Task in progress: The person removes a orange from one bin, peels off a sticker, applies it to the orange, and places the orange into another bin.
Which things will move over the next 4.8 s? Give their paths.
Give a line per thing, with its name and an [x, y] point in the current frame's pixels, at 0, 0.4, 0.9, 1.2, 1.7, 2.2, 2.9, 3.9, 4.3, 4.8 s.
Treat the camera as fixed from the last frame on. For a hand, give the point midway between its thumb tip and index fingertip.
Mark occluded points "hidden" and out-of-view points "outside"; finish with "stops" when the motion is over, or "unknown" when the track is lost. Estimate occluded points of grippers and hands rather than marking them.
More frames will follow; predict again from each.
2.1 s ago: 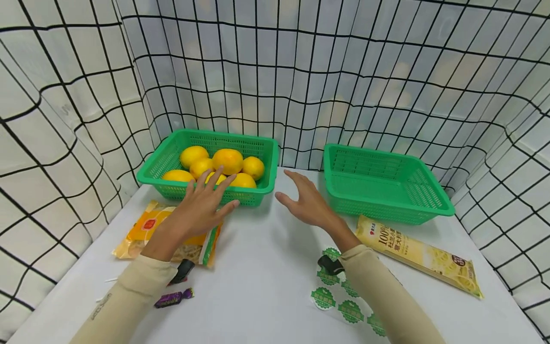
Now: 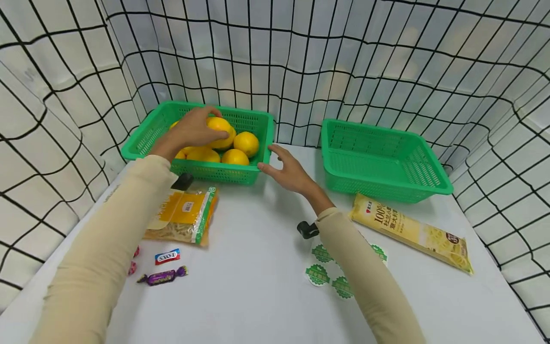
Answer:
large yellow orange: hidden [215, 150] [259, 220] [271, 226] [263, 231] [261, 231] [267, 230] stops
round green and white sticker: hidden hidden [327, 230] [327, 230] [327, 230] [325, 231] [314, 214] [272, 219] [271, 222] [268, 226]

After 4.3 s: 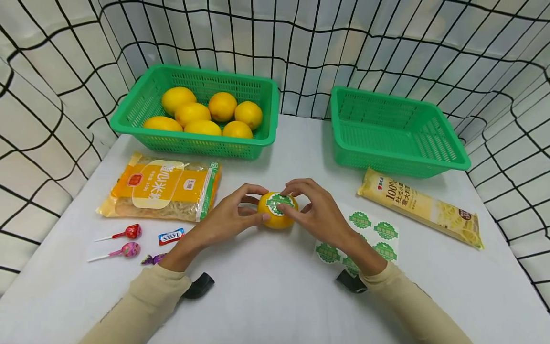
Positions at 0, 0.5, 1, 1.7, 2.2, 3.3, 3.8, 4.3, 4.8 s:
large yellow orange: [278, 211] [275, 214] [276, 213] [276, 213] [277, 213] [277, 211] [277, 211] [281, 211] [313, 207]
round green and white sticker: [279, 204] [276, 209] [276, 207] [278, 207] [279, 207] [279, 204] [279, 206] [282, 205] [317, 203]
left hand: [258, 204] [260, 203] [260, 207] [261, 204] [263, 204] [260, 200] [258, 200] [259, 199] [282, 182]
right hand: [270, 203] [277, 206] [273, 209] [274, 212] [274, 209] [277, 201] [275, 200] [280, 197] [311, 193]

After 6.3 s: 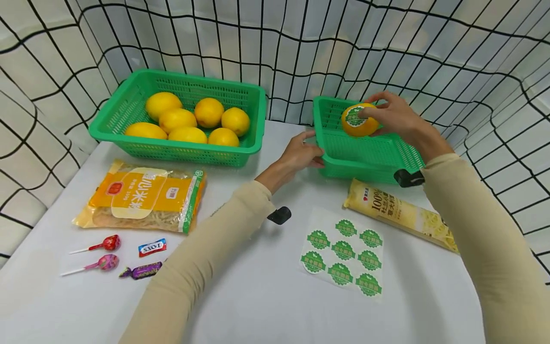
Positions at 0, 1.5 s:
large yellow orange: [360, 120] [338, 131]
round green and white sticker: [356, 117] [338, 124]
right hand: [349, 109] [334, 124]

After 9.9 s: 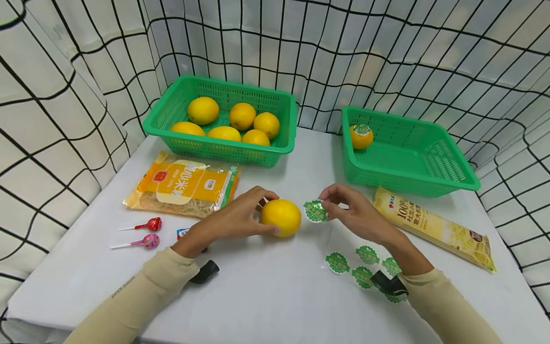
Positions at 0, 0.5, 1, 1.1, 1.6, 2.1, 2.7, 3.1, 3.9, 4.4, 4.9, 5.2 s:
yellow orange: [281, 218] [278, 218] [279, 217] [279, 217] [277, 220] [276, 217] [275, 219] [275, 218] [277, 219] [279, 220] [314, 220] [352, 220]
round green and white sticker: [316, 211] [282, 211] [282, 209] [283, 210] [281, 212] [279, 210] [277, 213] [277, 213] [278, 213] [280, 215] [317, 215] [354, 217]
left hand: [268, 214] [267, 213] [265, 210] [265, 207] [262, 207] [260, 205] [261, 206] [266, 210] [263, 210] [260, 208] [290, 194] [325, 160]
right hand: [309, 205] [275, 204] [271, 211] [273, 212] [279, 214] [277, 209] [273, 211] [276, 215] [273, 209] [273, 210] [304, 210] [338, 211]

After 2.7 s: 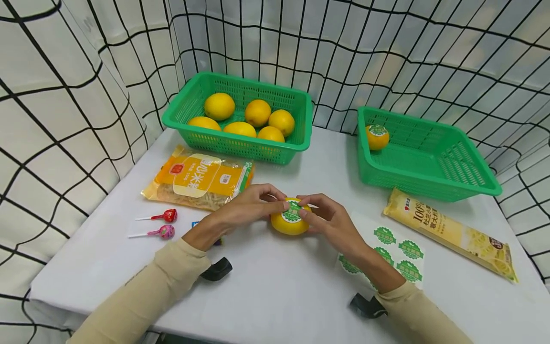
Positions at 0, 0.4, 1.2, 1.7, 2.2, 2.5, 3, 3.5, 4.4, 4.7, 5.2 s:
yellow orange: [290, 217] [291, 216] [293, 216] [294, 218] [329, 219] [368, 221] [412, 207] [425, 133] [400, 152] [409, 154] [400, 144]
round green and white sticker: [292, 211] [293, 210] [294, 211] [296, 212] [333, 214] [371, 218] [419, 204] [422, 130] [396, 145] [405, 148] [402, 138]
left hand: [277, 203] [281, 207] [278, 207] [275, 205] [305, 192] [341, 160] [360, 148] stops
right hand: [289, 208] [292, 212] [288, 207] [287, 208] [320, 209] [354, 211] [400, 196] [407, 128] [388, 142] [393, 144] [391, 138]

